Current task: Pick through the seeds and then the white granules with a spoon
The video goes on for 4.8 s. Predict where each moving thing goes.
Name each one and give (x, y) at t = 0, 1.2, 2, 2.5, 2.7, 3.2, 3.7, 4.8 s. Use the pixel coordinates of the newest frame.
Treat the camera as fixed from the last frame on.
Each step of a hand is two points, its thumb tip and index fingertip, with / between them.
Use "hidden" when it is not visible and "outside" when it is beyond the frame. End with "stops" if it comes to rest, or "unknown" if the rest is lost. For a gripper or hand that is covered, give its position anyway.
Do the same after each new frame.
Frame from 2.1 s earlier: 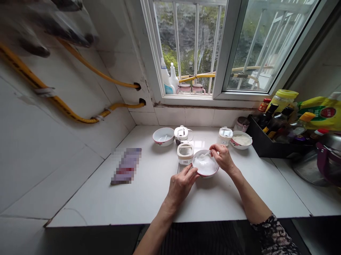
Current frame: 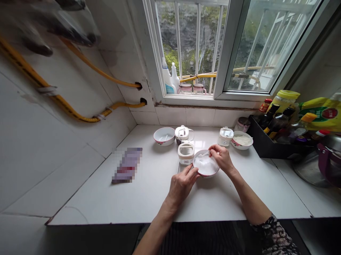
small white plastic spoon: (205, 156) (194, 148) (207, 153) (206, 154) (207, 154) (201, 145) (205, 149) (208, 151)
right hand: (211, 150)/(208, 152) (204, 148)/(200, 148) (215, 148)/(214, 149) (212, 150)/(210, 151) (214, 148)/(213, 149) (209, 144)/(208, 145) (213, 145)/(209, 147) (215, 147)/(213, 148)

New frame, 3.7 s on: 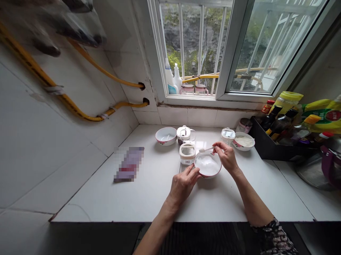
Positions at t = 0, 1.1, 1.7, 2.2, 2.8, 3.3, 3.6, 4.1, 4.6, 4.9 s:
small white plastic spoon: (207, 149) (209, 152) (204, 146) (210, 155) (209, 155) (210, 156) (210, 155) (196, 147) (211, 154) (207, 156)
right hand: (214, 146)/(211, 147) (216, 147)/(215, 148) (213, 146)/(209, 146) (216, 151)/(212, 154) (218, 149)/(215, 150) (217, 150)/(214, 152) (218, 149)/(216, 150) (205, 148)/(201, 148) (217, 148)/(212, 150) (213, 152)/(209, 154)

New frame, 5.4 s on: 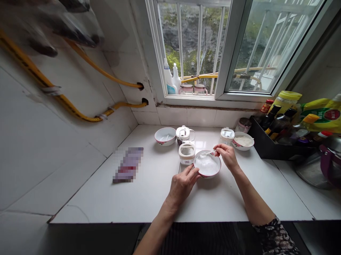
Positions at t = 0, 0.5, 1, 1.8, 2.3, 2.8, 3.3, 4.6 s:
small white plastic spoon: (208, 154) (197, 146) (214, 152) (214, 155) (212, 153) (192, 151) (212, 154) (192, 151)
right hand: (217, 148)/(214, 150) (206, 147)/(202, 147) (221, 146)/(216, 148) (221, 149)/(218, 151) (219, 147)/(217, 149) (201, 151)/(196, 153) (219, 149)/(215, 152) (202, 150)/(197, 151)

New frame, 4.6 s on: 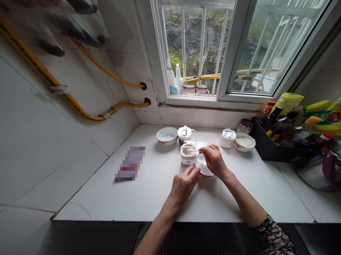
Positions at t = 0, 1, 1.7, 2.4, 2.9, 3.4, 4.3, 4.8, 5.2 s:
small white plastic spoon: (194, 151) (212, 154) (199, 147) (213, 155) (212, 155) (209, 149) (216, 154) (214, 154) (210, 152)
right hand: (203, 150)/(199, 152) (220, 149)/(217, 150) (208, 147)/(205, 147) (220, 151)/(217, 154) (221, 149)/(218, 150) (217, 146)/(216, 146) (222, 149)/(218, 151) (222, 149)/(219, 150) (219, 148)/(217, 148)

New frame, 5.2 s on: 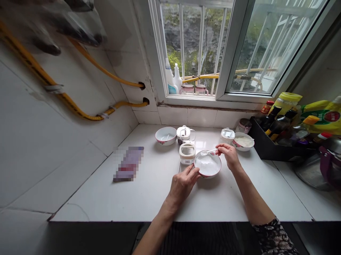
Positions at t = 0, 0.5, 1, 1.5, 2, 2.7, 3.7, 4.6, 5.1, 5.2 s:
small white plastic spoon: (209, 152) (193, 151) (212, 154) (211, 154) (210, 154) (195, 150) (209, 156) stops
right hand: (218, 147)/(216, 148) (203, 151)/(198, 152) (218, 150)/(215, 152) (219, 149)/(216, 150) (218, 149)/(216, 150) (203, 149)/(199, 150) (216, 152)/(213, 153) stops

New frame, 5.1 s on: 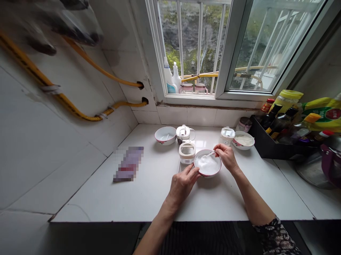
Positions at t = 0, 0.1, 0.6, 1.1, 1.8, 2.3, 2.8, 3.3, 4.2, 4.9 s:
small white plastic spoon: (209, 154) (209, 154) (209, 155) (209, 155) (198, 146) (210, 153) (208, 154) (205, 148) (206, 155) (208, 152)
right hand: (217, 150)/(214, 151) (217, 150)/(214, 151) (217, 150)/(214, 152) (217, 150)/(214, 151) (207, 147)/(205, 147) (217, 148)/(213, 150) (216, 150)/(213, 151) (213, 146)/(212, 146) (214, 152)/(210, 154) (216, 148)/(215, 148)

